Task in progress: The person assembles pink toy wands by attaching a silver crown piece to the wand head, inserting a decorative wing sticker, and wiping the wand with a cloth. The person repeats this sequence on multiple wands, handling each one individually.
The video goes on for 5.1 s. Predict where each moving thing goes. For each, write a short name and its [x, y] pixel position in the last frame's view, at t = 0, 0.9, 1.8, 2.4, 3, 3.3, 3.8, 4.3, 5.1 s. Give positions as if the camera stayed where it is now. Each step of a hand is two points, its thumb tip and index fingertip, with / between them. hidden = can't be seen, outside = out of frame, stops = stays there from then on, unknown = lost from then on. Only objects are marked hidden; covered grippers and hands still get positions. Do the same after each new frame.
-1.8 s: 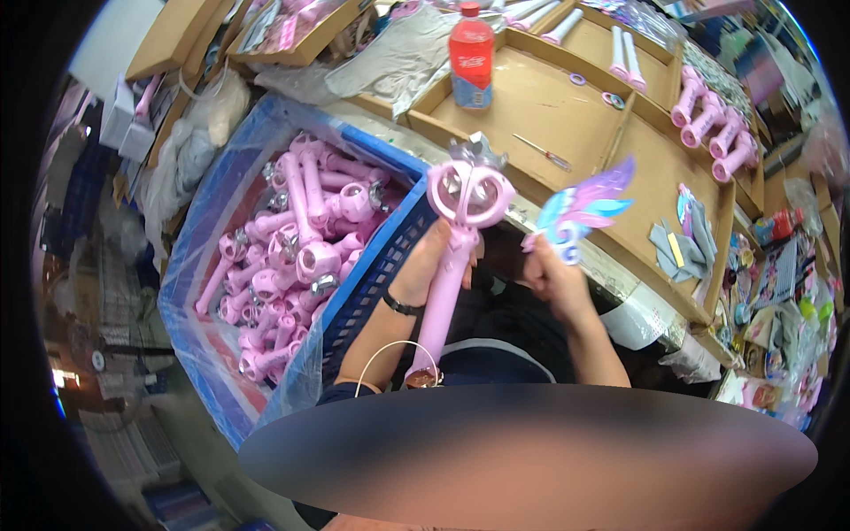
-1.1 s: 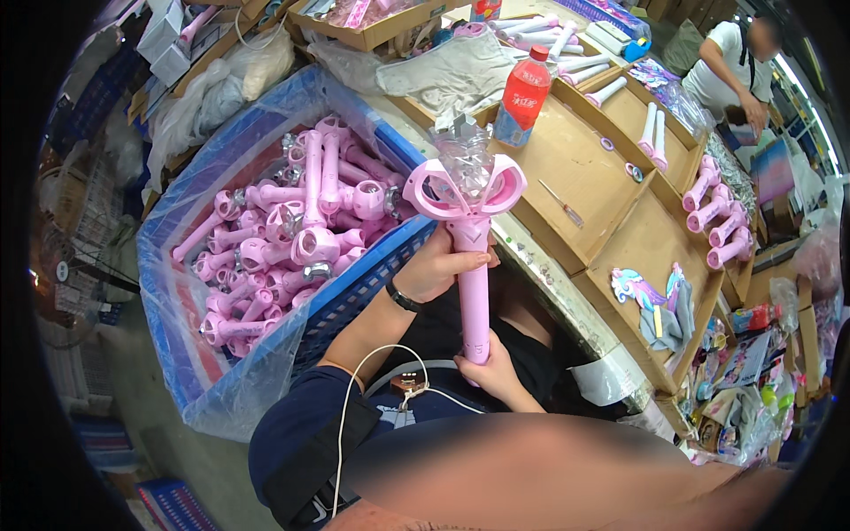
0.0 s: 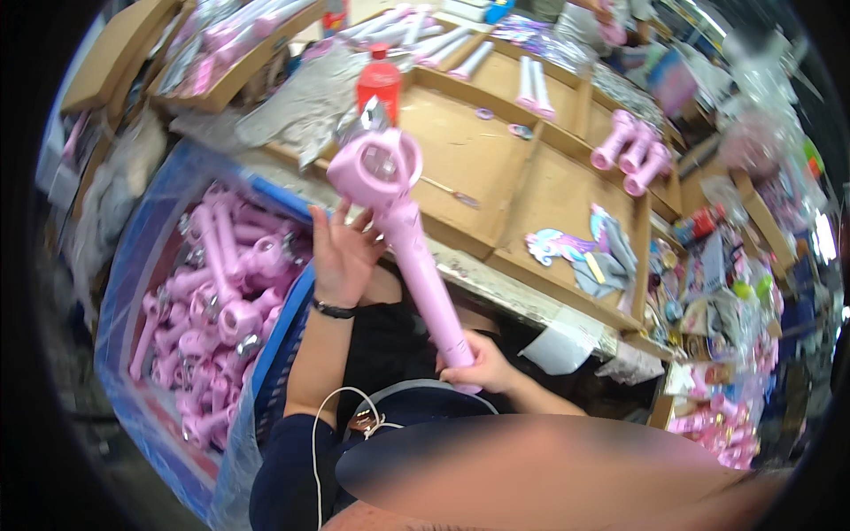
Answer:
pink toy wand with silver crown: [408, 239] [607, 132] [595, 124] stops
pink toy wand with silver crown: hidden hidden [199, 263] [433, 238] [448, 241] [449, 246] [495, 273] [487, 281] [444, 242]
small gray cloth: [604, 263] [604, 263] [604, 263] [648, 247] [582, 221] [456, 195] [477, 252] [472, 265] [432, 347]
left hand: [311, 207]/[361, 191] [361, 349]/[366, 348] [197, 236]/[186, 227] [423, 307]/[435, 305] [438, 325]/[447, 304] [441, 319]/[443, 290] [460, 379]/[473, 331] [455, 376]/[458, 328] [389, 316]/[384, 270]
right hand: [442, 379]/[437, 346] [609, 112]/[614, 122] [620, 290]/[623, 285] [669, 240]/[669, 240] [603, 187]/[598, 177] [460, 228]/[456, 216] [508, 242]/[491, 216] [488, 242]/[480, 231] [407, 365]/[411, 339]

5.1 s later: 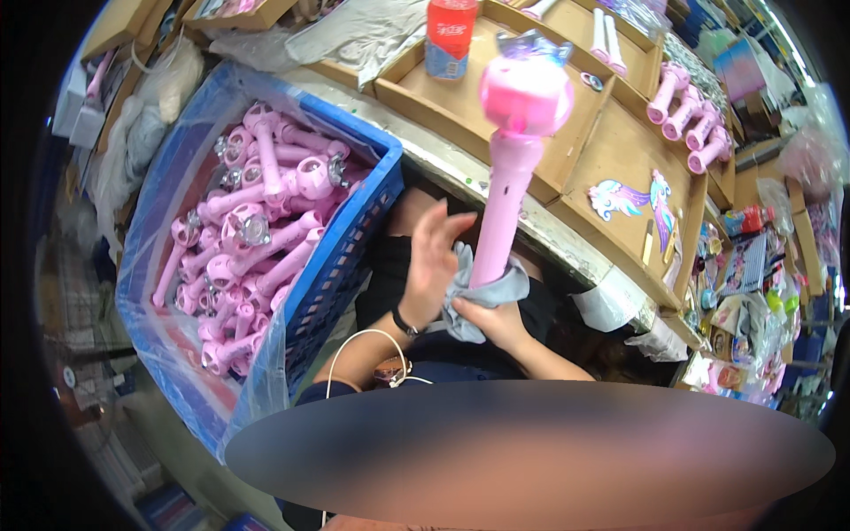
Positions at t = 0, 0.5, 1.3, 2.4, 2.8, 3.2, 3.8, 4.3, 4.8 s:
pink toy wand with silver crown: [509, 179] [434, 209] [471, 232] [399, 209] [401, 211] [452, 271] [462, 277] [462, 295] [458, 277]
small gray cloth: [481, 288] [474, 298] [501, 283] [492, 314] [511, 251] [525, 174] [548, 229] [470, 215] [551, 250]
left hand: [447, 250]/[444, 200] [451, 215]/[439, 191] [455, 223]/[428, 183] [334, 182]/[394, 161] [380, 168]/[426, 174] [476, 272]/[475, 239] [481, 284]/[478, 237] [448, 288]/[491, 286] [489, 280]/[463, 217]
right hand: [452, 304]/[460, 277] [458, 312]/[480, 276] [484, 300]/[493, 255] [473, 332]/[471, 300] [523, 256]/[508, 252] [493, 216]/[489, 191] [520, 269]/[478, 242] [557, 240]/[505, 204] [550, 214]/[510, 204]

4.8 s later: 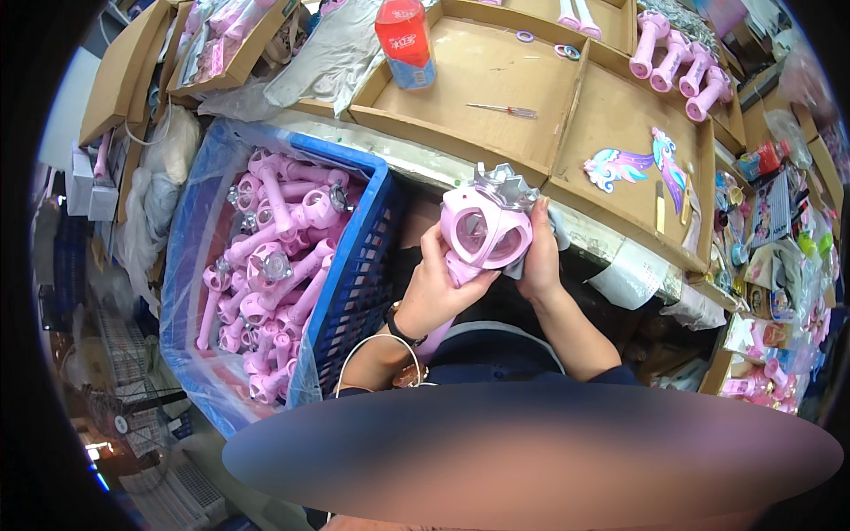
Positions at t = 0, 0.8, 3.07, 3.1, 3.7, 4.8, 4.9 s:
pink toy wand with silver crown: [460, 279] [449, 286] [452, 280] [449, 280] [401, 263] [347, 268] [353, 270]
small gray cloth: [547, 236] [504, 277] [566, 152] stops
small screwdriver: [505, 109] [505, 109] [505, 109] [505, 109] [505, 109] [507, 100] [492, 97]
left hand: [491, 277]/[453, 220] [421, 236]/[488, 259] [488, 280]/[424, 213] [488, 279]/[423, 213] [429, 258]/[368, 210] [313, 253]/[326, 225] [338, 258]/[329, 225]
right hand: [541, 199]/[501, 197] [465, 289]/[465, 263] [542, 220]/[553, 218] [553, 215]/[565, 214] [647, 188]/[660, 185] [523, 109]/[532, 100] [514, 122]/[520, 115]

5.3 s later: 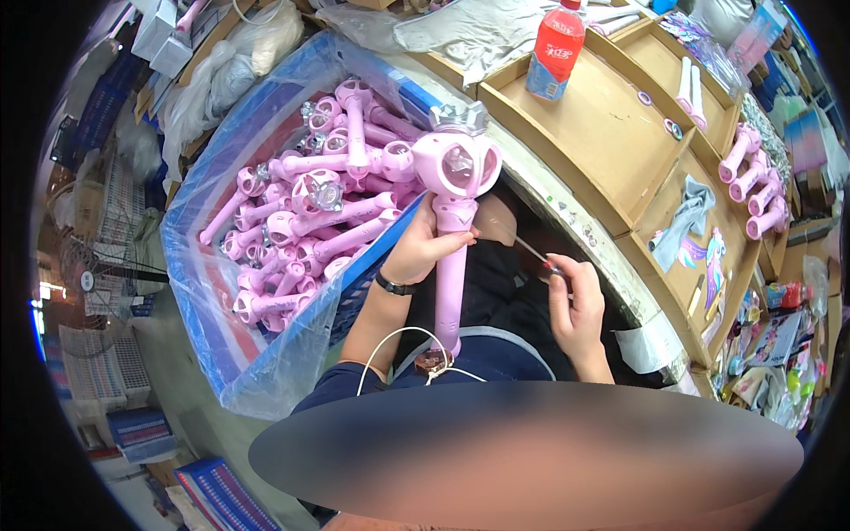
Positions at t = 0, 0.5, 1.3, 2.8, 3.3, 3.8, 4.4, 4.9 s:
pink toy wand with silver crown: [453, 232] [508, 252] [488, 244] [491, 253] [482, 246] [488, 255] [484, 251] [476, 251]
small screwdriver: [542, 259] [595, 217] [564, 253] [567, 257] [579, 263] [578, 260] [581, 252] [575, 251]
left hand: [468, 238]/[457, 189] [528, 261]/[501, 187] [506, 244]/[483, 178] [507, 262]/[487, 185] [494, 247]/[489, 193] [506, 269]/[481, 188] [504, 264]/[483, 193] [497, 263]/[482, 206]
right hand: [555, 277]/[553, 261] [543, 219]/[571, 210] [566, 270]/[572, 260] [567, 269]/[571, 265] [564, 280]/[578, 273] [571, 260]/[569, 272] [567, 273]/[574, 266] [564, 259]/[567, 262]

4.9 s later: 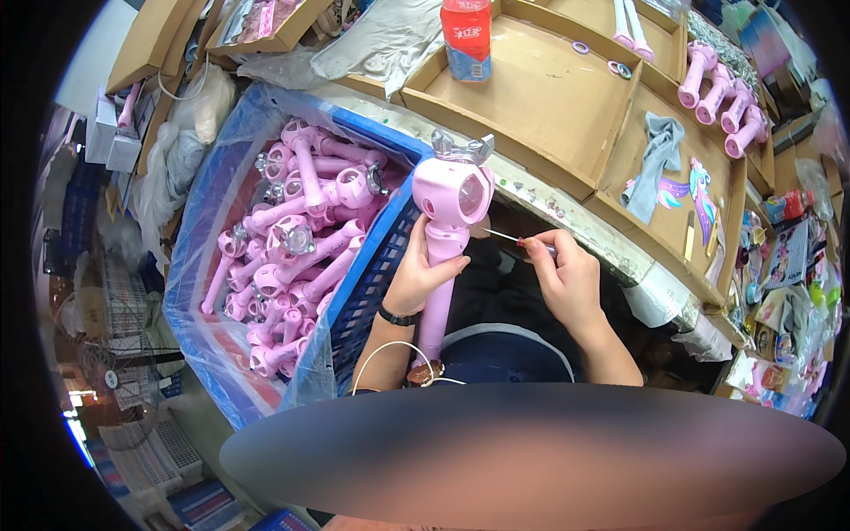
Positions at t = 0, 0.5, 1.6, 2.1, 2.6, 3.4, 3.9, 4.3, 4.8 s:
pink toy wand with silver crown: [442, 256] [446, 259] [455, 202] [464, 207] [465, 211] [461, 236] [466, 241] [469, 241] [475, 246]
small screwdriver: [518, 240] [525, 251] [512, 295] [518, 302] [515, 308] [537, 244] [539, 252] [546, 253] [546, 262]
left hand: [465, 264]/[438, 210] [468, 271]/[439, 207] [466, 216]/[485, 193] [468, 219]/[473, 186] [483, 224]/[471, 194] [488, 236]/[454, 187] [496, 245]/[463, 200] [500, 244]/[467, 198] [501, 254]/[465, 207]
right hand: [528, 242]/[534, 243] [532, 258]/[535, 257] [482, 301]/[511, 287] [484, 305]/[512, 292] [484, 314]/[510, 298] [545, 257]/[548, 243] [546, 262]/[543, 246] [559, 260]/[558, 248] [545, 271]/[549, 262]

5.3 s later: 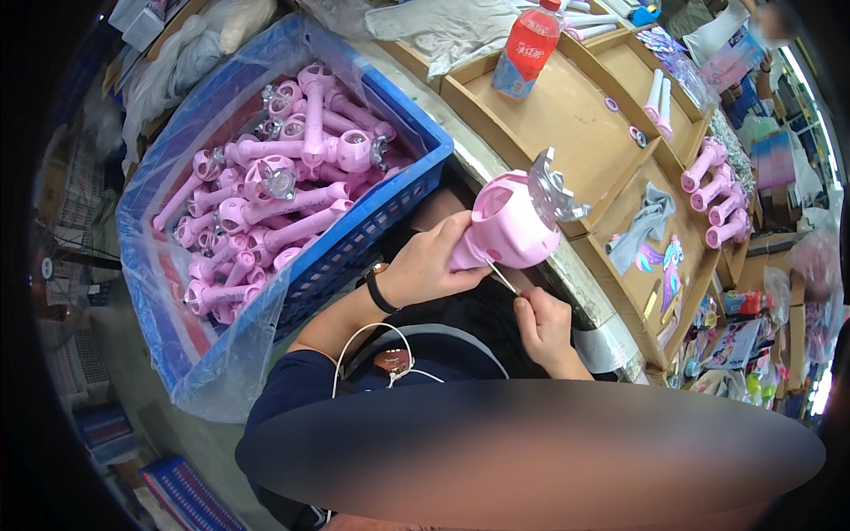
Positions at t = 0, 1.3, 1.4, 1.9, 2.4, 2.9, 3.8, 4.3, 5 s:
pink toy wand with silver crown: [471, 250] [468, 264] [471, 266] [414, 233] [428, 242] [450, 247] [453, 265] [452, 295] [467, 192]
small screwdriver: [514, 291] hidden hidden [506, 279] [496, 270] [496, 283] hidden hidden [498, 288]
left hand: [485, 271]/[477, 214] [448, 260]/[469, 208] [451, 309]/[471, 208] [368, 167]/[448, 183] [391, 177]/[466, 197] [433, 279]/[457, 189] [420, 312]/[453, 213] [420, 345]/[469, 239] [402, 158]/[497, 163]
right hand: [515, 299]/[517, 302] [499, 325]/[498, 337] [502, 319]/[498, 341] [507, 296]/[504, 286] [496, 284]/[502, 274] [503, 286]/[489, 297] [485, 303]/[486, 308] [481, 320]/[493, 340] [445, 301]/[484, 291]

